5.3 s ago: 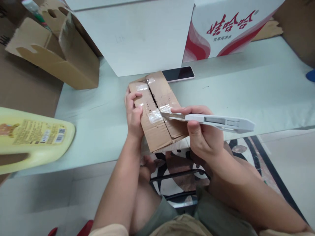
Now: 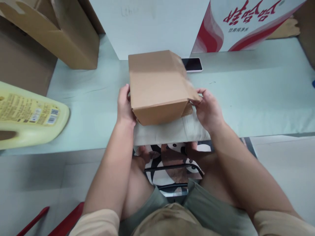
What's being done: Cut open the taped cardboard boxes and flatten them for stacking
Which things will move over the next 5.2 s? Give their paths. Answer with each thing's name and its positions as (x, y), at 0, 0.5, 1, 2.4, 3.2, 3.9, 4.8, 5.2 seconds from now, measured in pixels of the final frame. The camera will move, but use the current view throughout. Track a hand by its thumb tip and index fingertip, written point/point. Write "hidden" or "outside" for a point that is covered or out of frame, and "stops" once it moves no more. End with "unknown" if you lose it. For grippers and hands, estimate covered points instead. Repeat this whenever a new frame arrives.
small taped cardboard box: (160, 87) (165, 84) (165, 83) (151, 86) (182, 45) (286, 20) stops
small taped cardboard box: (62, 33) (62, 33) (62, 33) (62, 33) (62, 33) (62, 33) (62, 33) (76, 47)
left hand: (127, 80)/(137, 88) (105, 78)/(122, 76) (122, 84)/(138, 90) (108, 77)/(117, 82) (76, 83)/(101, 71) (96, 74)/(118, 76) (33, 84)/(53, 99) (18, 94)/(40, 103)
right hand: (201, 92)/(193, 95) (186, 110)/(193, 86) (196, 94)/(194, 98) (209, 90)/(208, 85) (240, 96)/(224, 102) outside (67, 68)/(58, 65) (62, 58)/(55, 55)

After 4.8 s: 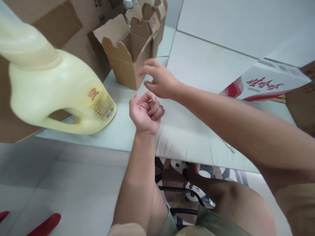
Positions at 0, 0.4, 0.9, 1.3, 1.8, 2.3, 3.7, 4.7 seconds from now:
small taped cardboard box: (127, 54) (137, 62) (201, 119) (192, 125) (190, 126) (194, 126) (192, 124) (207, 98)
left hand: (132, 88)/(151, 104) (123, 92)/(135, 103) (163, 96)/(175, 93) (199, 98)/(192, 96) (201, 103)/(193, 95) (203, 103)/(195, 96) (197, 107)/(201, 103) (203, 109)/(197, 122)
right hand: (150, 81)/(140, 76) (147, 73)/(140, 70) (239, 128)/(246, 128) (240, 133)/(235, 127) (245, 149)/(238, 137) (244, 147)/(239, 138) (244, 147)/(238, 139) (254, 148)/(243, 129)

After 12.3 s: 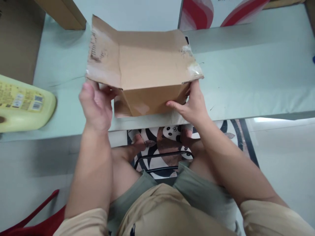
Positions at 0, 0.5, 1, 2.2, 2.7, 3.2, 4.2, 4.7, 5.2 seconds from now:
small taped cardboard box: (145, 69) (150, 77) (134, 94) outside outside stops
small cardboard box with torn flaps: (64, 13) (64, 13) (64, 13) (64, 13) (64, 13) (64, 13) outside (44, 58) (131, 59)
left hand: (87, 82)/(109, 80) (125, 93)/(116, 80) unknown
right hand: (165, 105)/(177, 84) (196, 76)/(189, 88) (189, 85)/(183, 89) outside unknown

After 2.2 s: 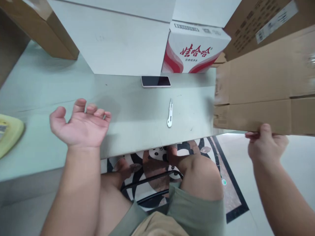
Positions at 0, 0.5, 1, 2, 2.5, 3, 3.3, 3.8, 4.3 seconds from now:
small taped cardboard box: (268, 85) (218, 60) stops
small cardboard box with torn flaps: (44, 29) (44, 29) (44, 29) (19, 23) (63, 97) (137, 101) (152, 96) (134, 109) (126, 112)
left hand: (53, 109)/(79, 103) (78, 104)/(100, 105) (43, 107)/(68, 112) (60, 103)/(61, 121) outside/(10, 103) (64, 95)/(94, 93) (106, 95)/(109, 99) (104, 102)/(93, 89) (108, 110)/(110, 97)

